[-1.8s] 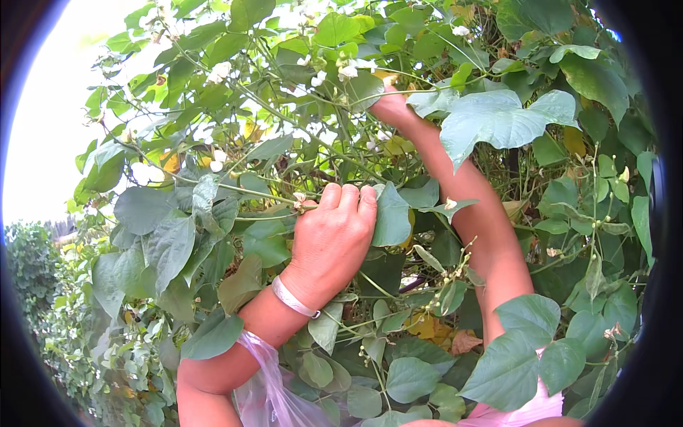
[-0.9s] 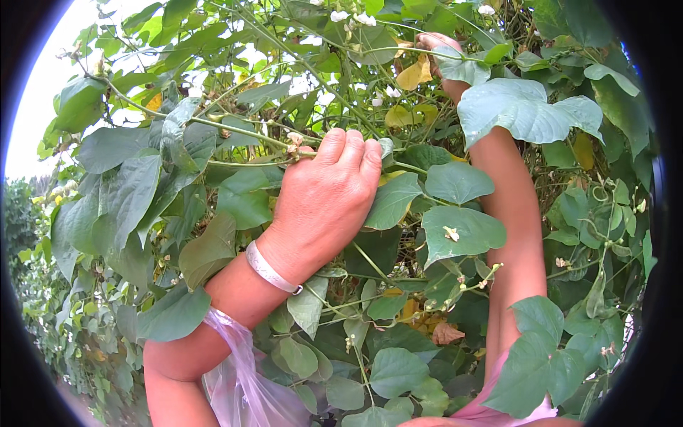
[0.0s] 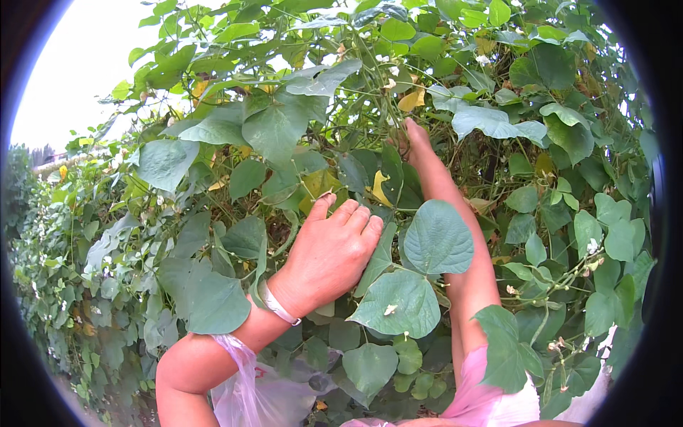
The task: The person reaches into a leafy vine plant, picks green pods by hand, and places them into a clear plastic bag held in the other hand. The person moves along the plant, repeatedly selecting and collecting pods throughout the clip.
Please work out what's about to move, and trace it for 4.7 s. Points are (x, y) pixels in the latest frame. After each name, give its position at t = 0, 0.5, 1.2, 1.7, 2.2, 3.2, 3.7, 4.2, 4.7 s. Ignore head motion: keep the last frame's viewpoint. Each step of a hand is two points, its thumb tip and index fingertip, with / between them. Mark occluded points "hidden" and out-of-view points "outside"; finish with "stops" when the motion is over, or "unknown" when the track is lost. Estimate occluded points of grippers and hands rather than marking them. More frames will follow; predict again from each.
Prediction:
clear plastic bag with red print: (261, 393) outside hidden hidden hidden outside outside outside outside
left hand: (359, 241)/(371, 221) (314, 380)/(320, 370) outside outside outside outside outside outside outside
right hand: (406, 119)/(395, 124) (435, 115)/(424, 118) outside outside outside outside outside outside outside

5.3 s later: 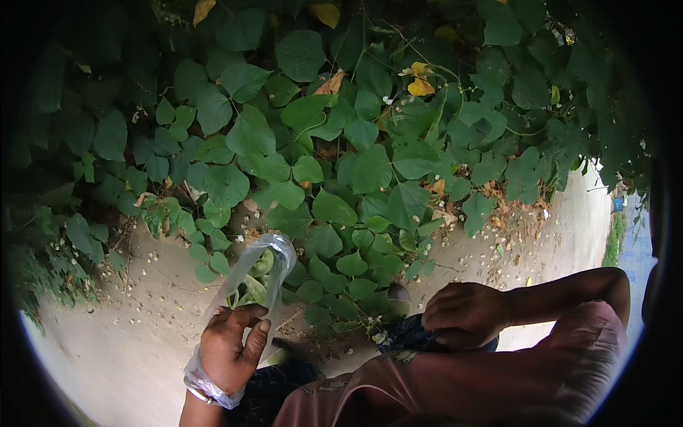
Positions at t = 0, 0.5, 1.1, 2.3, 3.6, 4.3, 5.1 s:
clear plastic bag with red print: (252, 286) (287, 300) (278, 300) (269, 304) stops
left hand: (263, 326)/(258, 312) (274, 317)/(266, 305) (258, 312)/(251, 301) (262, 321)/(256, 311) (253, 334)/(252, 333) (256, 317)/(255, 315) (251, 306)/(252, 301)
right hand: (440, 337)/(431, 325) (394, 91)/(391, 88) (379, 42)/(383, 37) (388, 60)/(381, 54) (388, 157)/(389, 138) (449, 148)/(449, 144) (457, 93)/(465, 89)

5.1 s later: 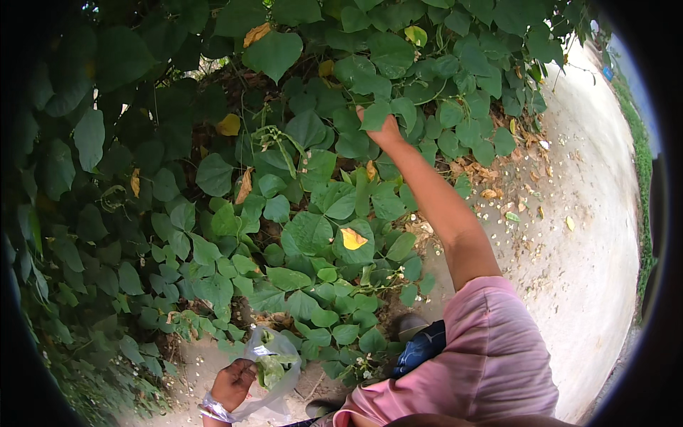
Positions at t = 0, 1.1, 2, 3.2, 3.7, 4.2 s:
clear plastic bag with red print: (269, 369) (271, 368) (264, 369) (272, 367) (266, 375) (254, 361)
broad green bean pod: hidden hidden hidden (407, 87) (377, 120) (227, 342)
left hand: (252, 372)/(255, 368) (251, 362)/(254, 357) (234, 354)/(236, 351) (249, 357)/(248, 351) (257, 371)/(254, 365) (270, 384)/(268, 385)
right hand: (355, 115)/(366, 104) (355, 39)/(366, 25) (392, 35)/(392, 32) (390, 58)/(378, 63) (371, 86)/(355, 84) (206, 334)/(202, 333)

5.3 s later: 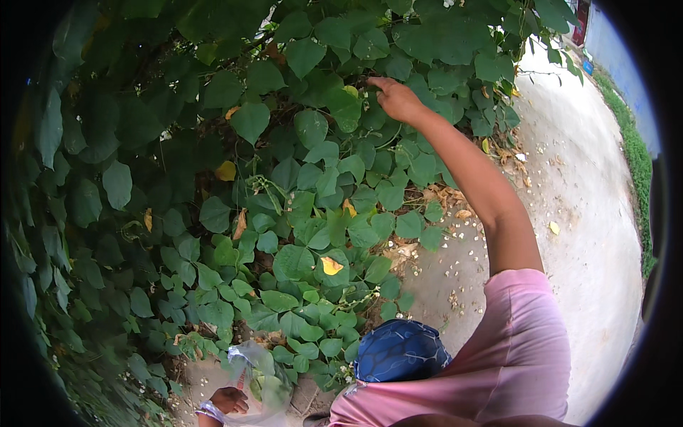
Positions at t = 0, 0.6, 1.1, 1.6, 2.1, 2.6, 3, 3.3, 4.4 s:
clear plastic bag with red print: (259, 382) (261, 385) (259, 383) (256, 387) (256, 383) (263, 376) (259, 368) stops
left hand: (240, 395)/(247, 401) (239, 381)/(242, 383) (239, 379)/(241, 380) (238, 377)/(240, 378) (239, 376)/(241, 377) (250, 366)/(251, 366) (241, 365)/(241, 366) (244, 362)/(244, 362) (258, 351)/(256, 345)
right hand: (378, 94)/(367, 84) (424, 72)/(422, 61) (403, 96)/(414, 83) (354, 118)/(365, 93) (340, 147)/(352, 113) (349, 119)/(349, 89) (272, 42)/(262, 18) outside (183, 18)/(176, 4)

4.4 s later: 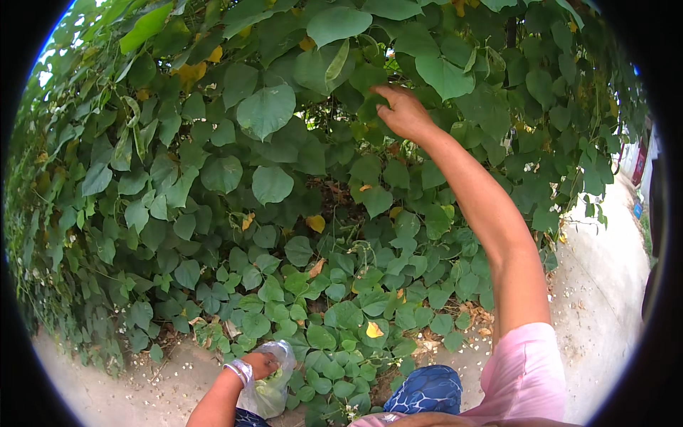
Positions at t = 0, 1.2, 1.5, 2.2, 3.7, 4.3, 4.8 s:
clear plastic bag with red print: (269, 382) (268, 382) (266, 381) (261, 377) (212, 383) (221, 385) (224, 384)
left hand: (279, 366)/(275, 361) (282, 366)/(278, 361) (287, 363)/(284, 358) (276, 366)/(274, 363) (194, 357)/(194, 355) (208, 348)/(208, 345) (207, 349)/(206, 347)
right hand: (381, 106)/(377, 89) (299, 140)/(289, 129) (268, 86)/(266, 62) (254, 173)/(250, 156) (315, 355)/(304, 343) (377, 390)/(373, 386) (404, 361)/(404, 357)

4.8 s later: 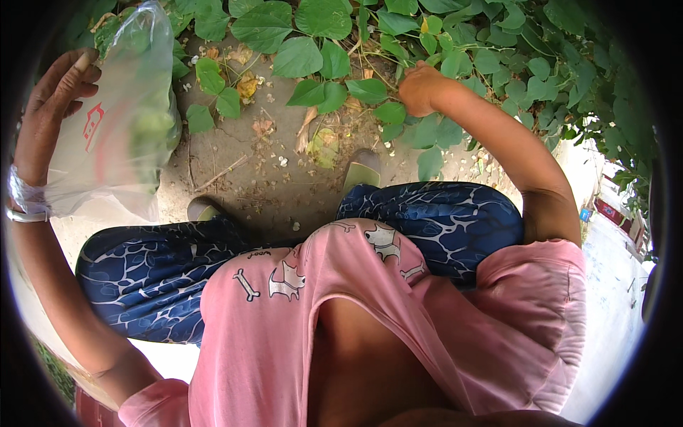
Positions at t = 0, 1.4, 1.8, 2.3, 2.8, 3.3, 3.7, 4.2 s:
clear plastic bag with red print: (120, 123) (130, 100) (131, 105) (136, 99) (142, 106) (139, 114) stops
green bean pod: hidden (411, 74) (411, 74) (418, 79) (412, 92) (400, 122) (432, 125) hidden
left hand: (83, 61)/(93, 57) (103, 55)/(113, 54) (103, 60)/(111, 63) (109, 62)/(116, 66) (107, 69)/(113, 70) (107, 66)/(112, 70) (118, 59)/(121, 63) (114, 66)/(116, 72)
right hand: (417, 109)/(416, 103) (393, 88)/(396, 90) (423, 75)/(421, 80) (440, 65)/(434, 63) (421, 65)/(412, 62) (396, 81)/(392, 85) (423, 88)/(423, 91) (386, 81)/(390, 80)

